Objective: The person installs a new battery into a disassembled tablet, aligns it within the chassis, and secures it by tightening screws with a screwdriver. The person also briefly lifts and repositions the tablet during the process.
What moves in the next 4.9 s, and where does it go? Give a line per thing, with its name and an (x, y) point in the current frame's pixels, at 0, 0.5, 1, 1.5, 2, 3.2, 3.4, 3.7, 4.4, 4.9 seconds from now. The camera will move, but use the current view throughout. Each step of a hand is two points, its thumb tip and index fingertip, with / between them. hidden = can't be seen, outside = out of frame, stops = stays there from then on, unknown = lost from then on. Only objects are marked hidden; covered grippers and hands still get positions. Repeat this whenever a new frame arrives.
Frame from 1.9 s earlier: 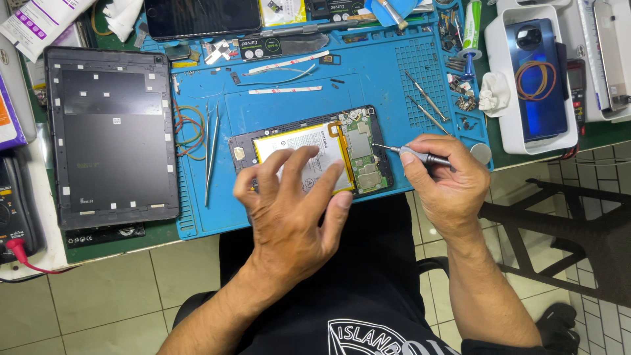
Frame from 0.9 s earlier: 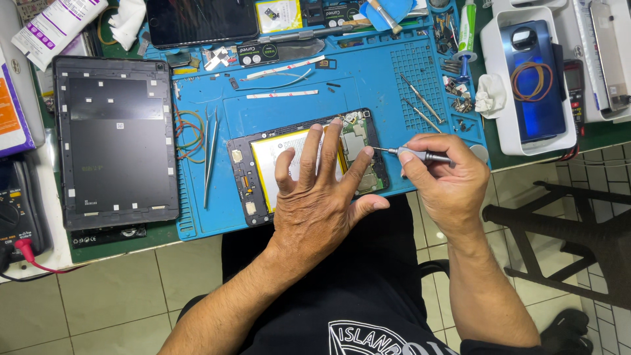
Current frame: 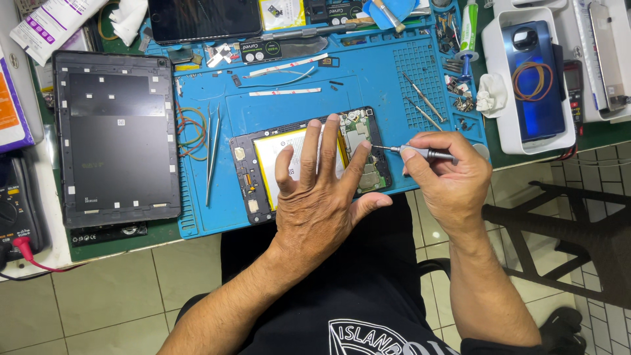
precision screwdriver with silver and black handle: (417, 152) (418, 148) (409, 144) (401, 133) (400, 135) (383, 139) (380, 141) (390, 136) (333, 84) (317, 79)
left hand: (394, 202)/(364, 141) (392, 197)/(359, 143) (382, 196)/(347, 148) (355, 188)/(325, 151) (355, 187)/(326, 151) (364, 199)/(323, 155) (364, 199)/(324, 155) (364, 199)/(324, 155) (360, 201)/(319, 152) (355, 200)/(316, 151)
right hand: (405, 149)/(414, 145) (405, 142)/(411, 140) (400, 143)/(397, 139) (392, 135)/(396, 131) (390, 134)/(395, 133) (375, 140)/(393, 135) (377, 132)/(394, 140) (376, 147)/(374, 124) (309, 90)/(315, 78) (297, 80)/(302, 75)

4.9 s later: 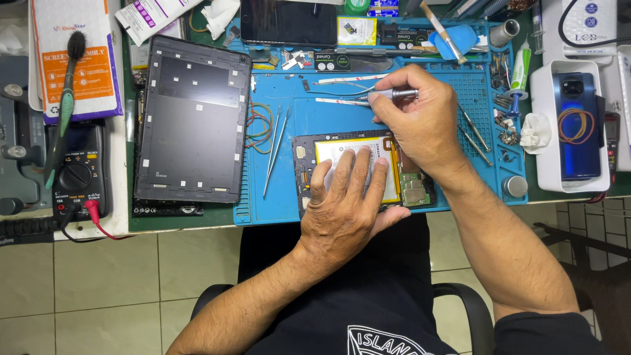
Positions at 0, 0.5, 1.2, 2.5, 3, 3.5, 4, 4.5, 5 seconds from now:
precision screwdriver with silver and black handle: (390, 95) (396, 96) (479, 196) (462, 201) (463, 202) (464, 200) (466, 196) (451, 175) (439, 179)
left hand: (412, 210)/(380, 160) (412, 210)/(379, 160) (407, 195)/(386, 164) (443, 226)/(420, 182) (454, 231)/(430, 180) (453, 234)/(430, 180) (447, 230)/(419, 180) (429, 208)/(417, 182) (424, 208)/(414, 182)
right hand: (370, 93)/(377, 89) (378, 94)/(385, 89) (466, 196)/(475, 191) (456, 199)/(464, 198) (456, 201)/(465, 198) (456, 199)/(467, 195) (457, 194)/(464, 191) (432, 172)/(448, 173) (444, 168)/(449, 172)

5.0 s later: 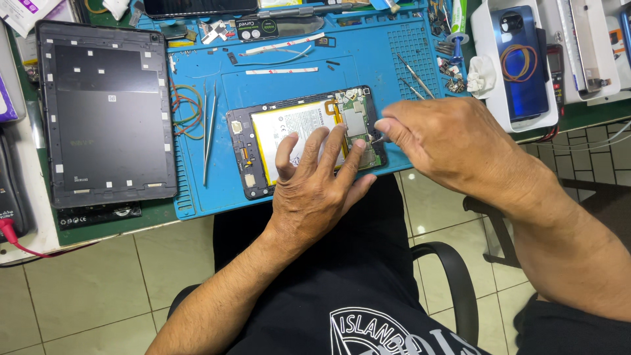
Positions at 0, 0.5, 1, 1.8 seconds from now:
precision screwdriver with silver and black handle: (383, 137) (393, 129) (393, 130) (414, 102)
left hand: (374, 170)/(358, 144) (374, 169)/(358, 145) (374, 170)/(359, 144) (364, 180)/(342, 143)
right hand: (384, 124)/(392, 128) (387, 143)/(367, 85) (380, 141)/(374, 114) (406, 100)/(416, 86)

